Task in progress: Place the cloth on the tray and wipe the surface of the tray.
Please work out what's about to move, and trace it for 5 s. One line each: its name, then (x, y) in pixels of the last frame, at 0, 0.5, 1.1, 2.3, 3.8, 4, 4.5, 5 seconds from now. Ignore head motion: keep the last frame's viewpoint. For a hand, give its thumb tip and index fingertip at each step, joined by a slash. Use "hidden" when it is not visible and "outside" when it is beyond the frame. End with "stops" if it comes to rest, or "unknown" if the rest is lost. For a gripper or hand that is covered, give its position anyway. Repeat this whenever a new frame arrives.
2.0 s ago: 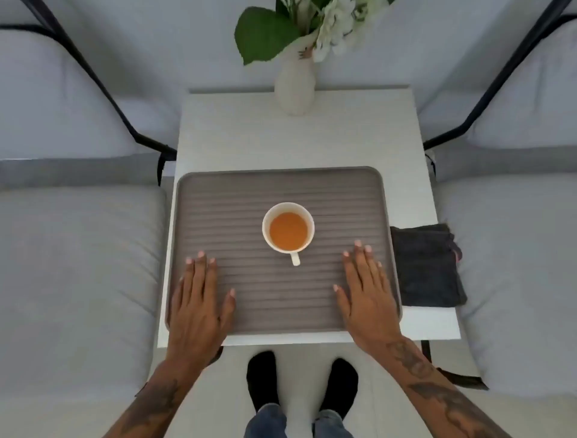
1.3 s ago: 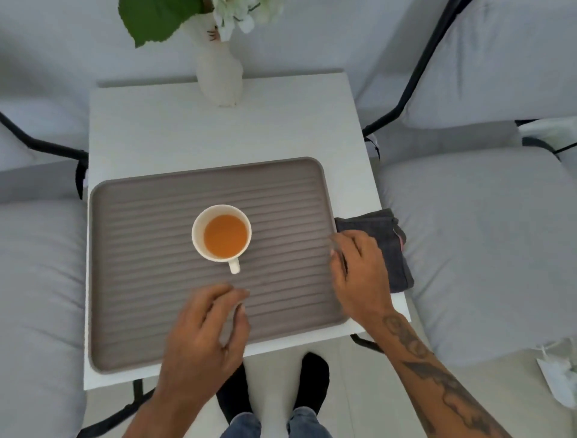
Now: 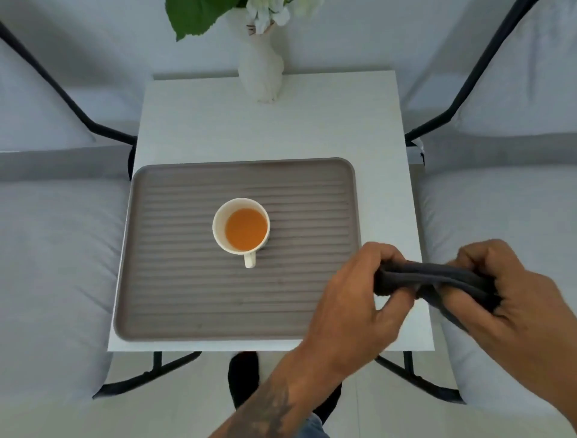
dark gray cloth: (435, 282) (296, 296) (303, 287) (302, 288) (291, 288) (277, 287) (181, 285) (254, 270)
white teacup: (242, 228) (242, 228) (242, 228) (240, 229) (231, 178) stops
left hand: (416, 286)/(408, 268) (241, 289)/(233, 276) (250, 256)/(252, 259) (221, 230)/(213, 207) (124, 319)/(116, 301) (121, 319)/(112, 299) (117, 311)/(112, 308) (121, 316)/(114, 292)
right hand: (433, 290)/(447, 284) (304, 274)/(313, 260) (278, 303)/(293, 268) (257, 230)/(263, 206) (263, 301)/(283, 269) (252, 298)/(261, 270) (168, 310)/(166, 286) (232, 271)/(241, 245)

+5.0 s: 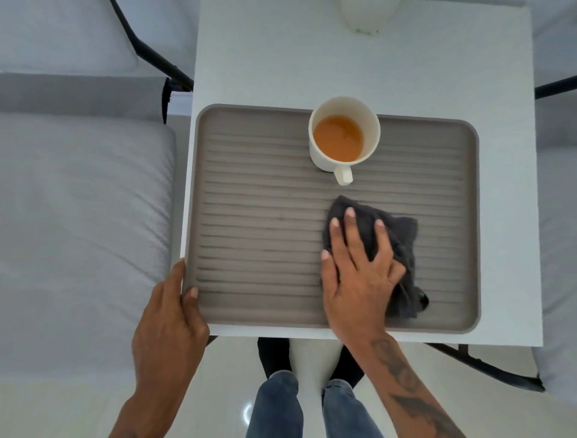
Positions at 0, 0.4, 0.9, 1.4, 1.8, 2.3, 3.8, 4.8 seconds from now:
dark gray cloth: (371, 253) (263, 231) (336, 234) (288, 205) (333, 208) (291, 203) (399, 218) (363, 209)
right hand: (328, 250)/(339, 219) (230, 235)/(230, 207) (299, 215)/(309, 189) (258, 199)/(263, 169) (306, 200)/(316, 176) (265, 188)/(271, 163) (372, 208)/(373, 189) (334, 202)/(337, 180)

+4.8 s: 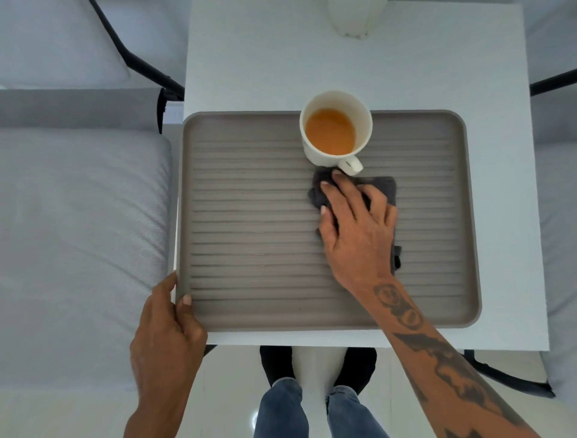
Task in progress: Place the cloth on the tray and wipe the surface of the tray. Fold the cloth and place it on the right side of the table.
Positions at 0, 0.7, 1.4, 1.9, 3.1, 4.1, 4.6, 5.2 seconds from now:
dark gray cloth: (355, 212) (332, 241) (324, 265) (356, 236) (378, 231) (529, 322) outside (510, 259)
gray ribbed tray: (328, 218) (329, 219) (317, 222) (310, 217) (310, 218) (322, 217) stops
left hand: (185, 301)/(176, 280) (183, 301)/(176, 280) (184, 303)/(174, 279) (189, 302)/(169, 275) (189, 300)/(171, 275) (551, 360)/(532, 331) outside (486, 298)/(497, 291)
right hand: (327, 206)/(330, 184) (306, 242)/(303, 226) (299, 282)/(292, 253) (329, 231)/(329, 207) (350, 229)/(345, 207) (558, 366)/(569, 287) outside (568, 310)/(541, 299)

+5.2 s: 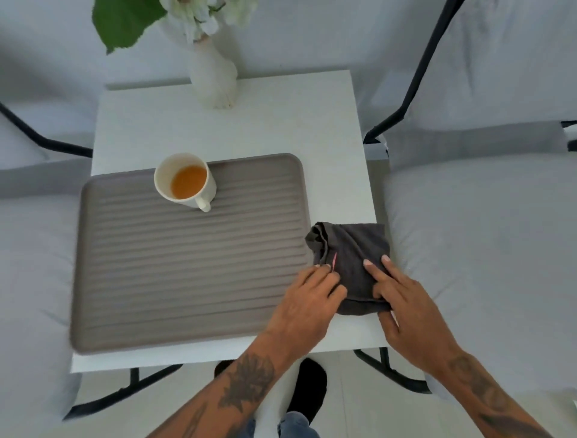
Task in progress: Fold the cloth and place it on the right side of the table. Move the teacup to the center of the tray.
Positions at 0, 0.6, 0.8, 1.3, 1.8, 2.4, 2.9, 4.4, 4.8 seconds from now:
white teacup: (185, 181) (185, 181) (185, 181) (185, 181) (185, 181) (184, 177) (181, 210) (196, 241) (196, 240)
gray ribbed tray: (195, 250) (195, 250) (195, 250) (195, 250) (190, 248) (172, 244) (172, 244) (189, 247) (189, 248)
left hand: (324, 302)/(337, 295) (322, 307)/(324, 260) (316, 298)/(320, 264) (62, 298)/(43, 284) (64, 325)/(61, 314) (145, 172)/(157, 166) (142, 210)/(149, 199) (66, 287)/(80, 268) (65, 290)/(81, 268)
right hand: (386, 304)/(371, 297) (344, 292)/(352, 260) (333, 262)/(334, 236) (300, 275)/(315, 252) (302, 266)/(311, 241) (202, 169)/(207, 162) (198, 206)/(195, 199) (304, 262)/(303, 245) (309, 262)/(302, 240)

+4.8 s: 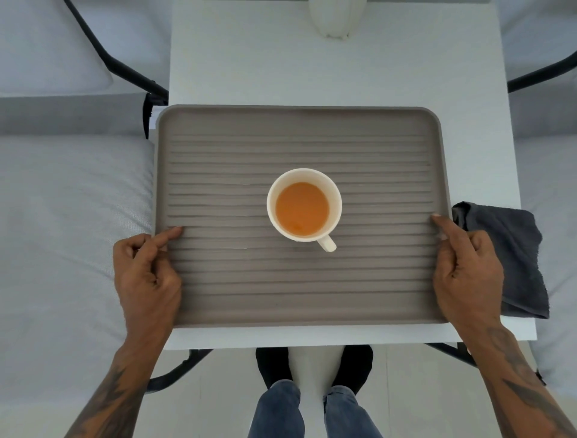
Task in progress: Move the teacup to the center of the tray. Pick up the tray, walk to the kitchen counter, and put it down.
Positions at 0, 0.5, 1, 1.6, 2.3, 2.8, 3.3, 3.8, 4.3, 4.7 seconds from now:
white teacup: (304, 206) (308, 143) (289, 36) hidden hidden hidden hidden hidden hidden hidden
gray ribbed tray: (303, 215) (307, 162) (297, 90) hidden hidden hidden hidden hidden hidden hidden
left hand: (156, 254)/(173, 229) (123, 205)/(141, 176) outside unknown
right hand: (451, 243)/(443, 215) (484, 187)/(474, 160) outside unknown

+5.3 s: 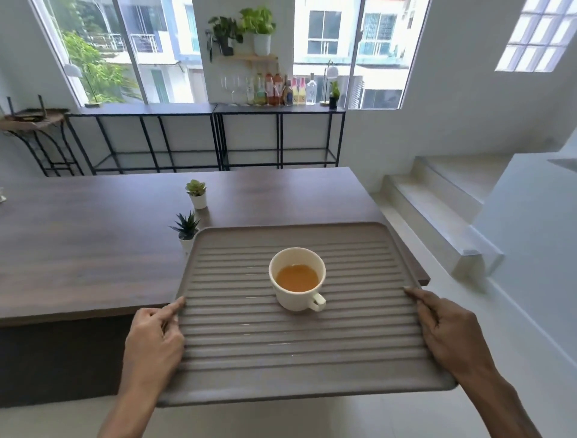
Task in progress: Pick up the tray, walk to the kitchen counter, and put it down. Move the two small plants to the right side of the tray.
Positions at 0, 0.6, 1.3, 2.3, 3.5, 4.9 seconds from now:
white teacup: (298, 279) (294, 205) (290, 203) stops
gray ribbed tray: (299, 303) (298, 220) (292, 218) stops
left hand: (171, 315)/(182, 296) (215, 236)/(218, 225) (222, 223)/(224, 214) (225, 220)/(227, 212) (233, 223)/(228, 212) (206, 228)/(189, 225)
right hand: (420, 305)/(406, 289) (371, 213)/(363, 206) (358, 216)/(352, 209) (352, 210)/(347, 205) (353, 212)/(354, 202) (194, 198)/(198, 191)

